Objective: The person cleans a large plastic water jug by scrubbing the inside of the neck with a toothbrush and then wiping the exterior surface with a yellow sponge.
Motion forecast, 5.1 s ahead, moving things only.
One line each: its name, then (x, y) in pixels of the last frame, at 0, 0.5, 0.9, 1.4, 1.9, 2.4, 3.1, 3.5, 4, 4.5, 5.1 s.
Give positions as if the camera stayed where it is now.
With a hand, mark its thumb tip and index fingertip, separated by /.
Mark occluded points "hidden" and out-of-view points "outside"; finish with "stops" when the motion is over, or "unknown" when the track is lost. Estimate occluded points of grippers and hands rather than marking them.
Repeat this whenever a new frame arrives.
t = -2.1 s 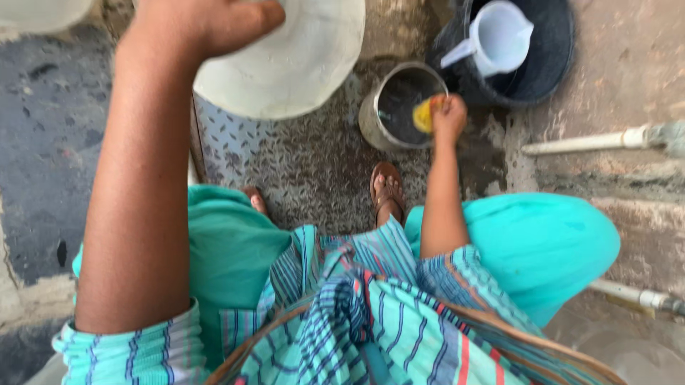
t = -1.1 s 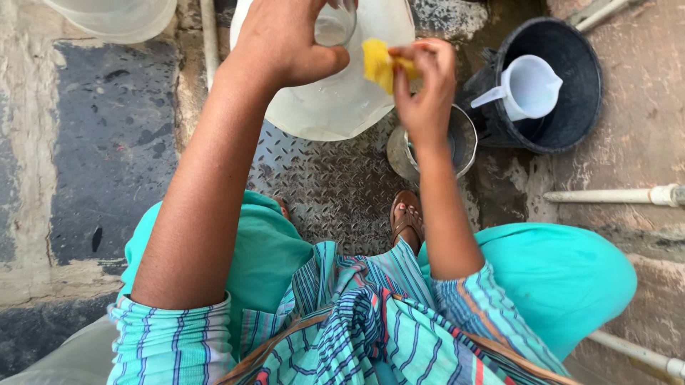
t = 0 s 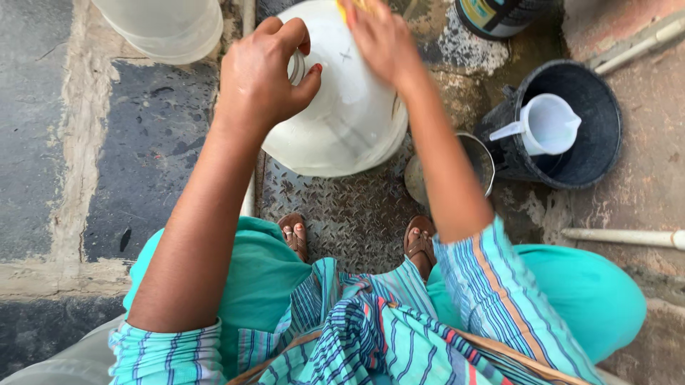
large translucent plastic water jug: (334, 91) (327, 97) (327, 84) (325, 90) (322, 94) (322, 101) (313, 100) (309, 99) (303, 109) stops
yellow sponge: (353, 6) (315, 12) (306, 148) (398, 52) (378, 50) (352, 64) (331, 92) (400, 140) (374, 75) (414, 112) (412, 124)
left hand: (315, 70)/(298, 52) (308, 67)/(297, 50) (289, 44)/(276, 30) unknown
right hand: (347, 21)/outside (311, 38)/(306, 27) (281, 184)/(287, 140) (416, 70)/(404, 39) (380, 76)/(371, 37) (376, 112)/(365, 67) (336, 144)/(351, 92) (448, 124)/(401, 116) (369, 97)/(365, 67) (422, 111)/(414, 99) (406, 130)/(409, 120)

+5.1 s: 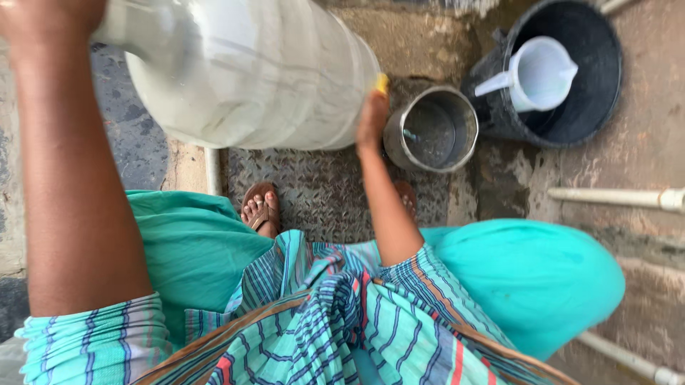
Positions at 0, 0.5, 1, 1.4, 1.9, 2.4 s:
large translucent plastic water jug: (246, 68) (242, 65) (244, 61) (241, 57) (232, 60) (232, 54)
yellow sponge: (382, 84) (380, 78) (357, 67) outside (305, 3) (185, 96)
right hand: (374, 91)/(380, 80) (394, 66)/(387, 64) (352, 87)/(359, 60) (311, 56)/(293, 1) outside (180, 163)/(171, 90)

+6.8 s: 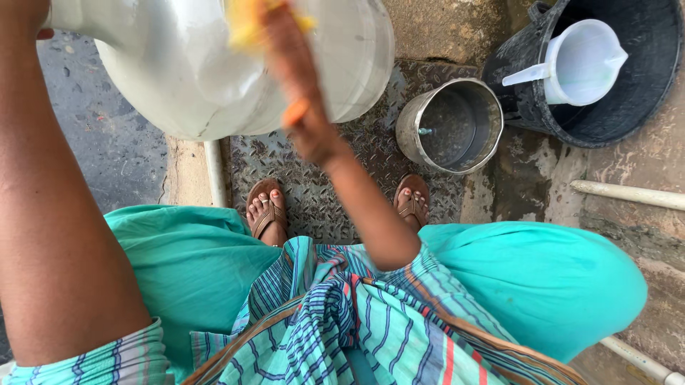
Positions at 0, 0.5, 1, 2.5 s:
large translucent plastic water jug: hidden hidden (244, 50) (220, 47)
yellow sponge: (260, 21) (374, 108) (324, 20) (214, 116)
right hand: (299, 105)/(288, 32) (414, 79)/(374, 77) (310, 75)/(331, 23) (203, 194)/(222, 99)

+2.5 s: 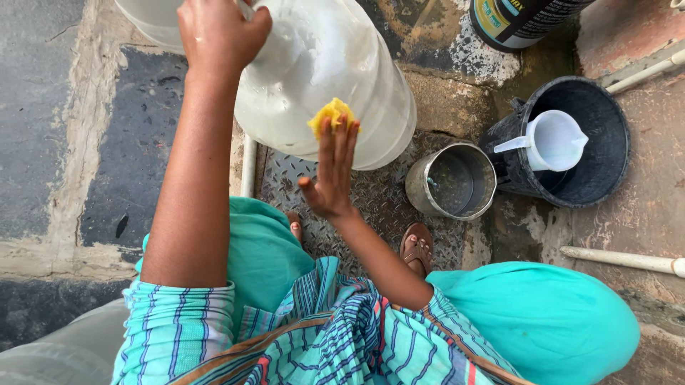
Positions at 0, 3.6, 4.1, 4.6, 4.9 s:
yellow sponge: (332, 117) (362, 72) (425, 128) (406, 100) (360, 36)
right hand: (312, 170)/(336, 108) (350, 136)/(368, 86) (420, 129)/(424, 120) (382, 117)/(400, 94) (358, 93)/(361, 53)

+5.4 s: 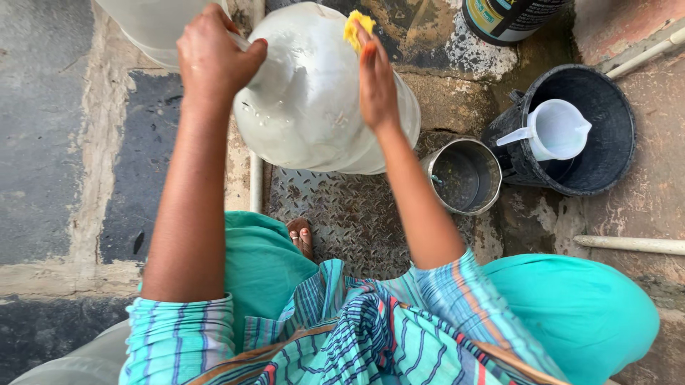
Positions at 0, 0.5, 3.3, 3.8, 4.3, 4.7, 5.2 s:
yellow sponge: (359, 29) (310, 63) (432, 121) (406, 87) (411, 130) (385, 85) (415, 140)
left hand: (259, 43)/(230, 31) (269, 33)/(244, 27) unknown
right hand: (361, 67)/(357, 30) (268, 137)/(297, 64) (435, 123)/(431, 106) (388, 120)/(403, 89) (450, 124)/(409, 120) (369, 136)/(387, 94) (454, 137)/(413, 129)

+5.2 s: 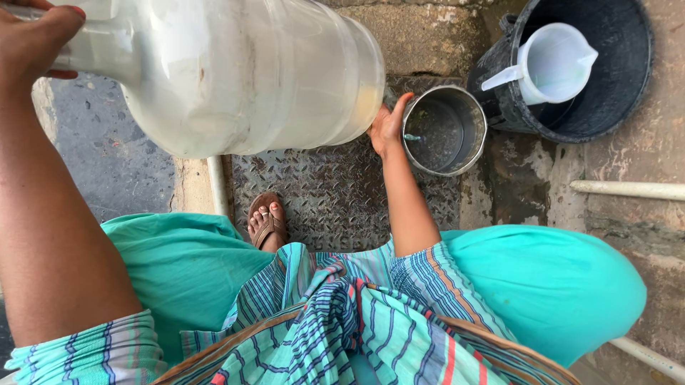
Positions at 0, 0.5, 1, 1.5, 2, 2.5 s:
yellow sponge: (368, 105) (351, 37) (381, 72) (241, 79) (369, 117) (236, 57)
left hand: (75, 17)/(55, 14) (87, 31)/(47, 14) (80, 27)/(42, 11) (82, 19)/(52, 7) outside (102, 26)/(37, 0)
right hand: (411, 98)/(367, 90) (338, 59)/(340, 33) (362, 86)/(382, 63) (251, 162)/(263, 91) (406, 101)/(369, 99) (257, 142)/(264, 78)

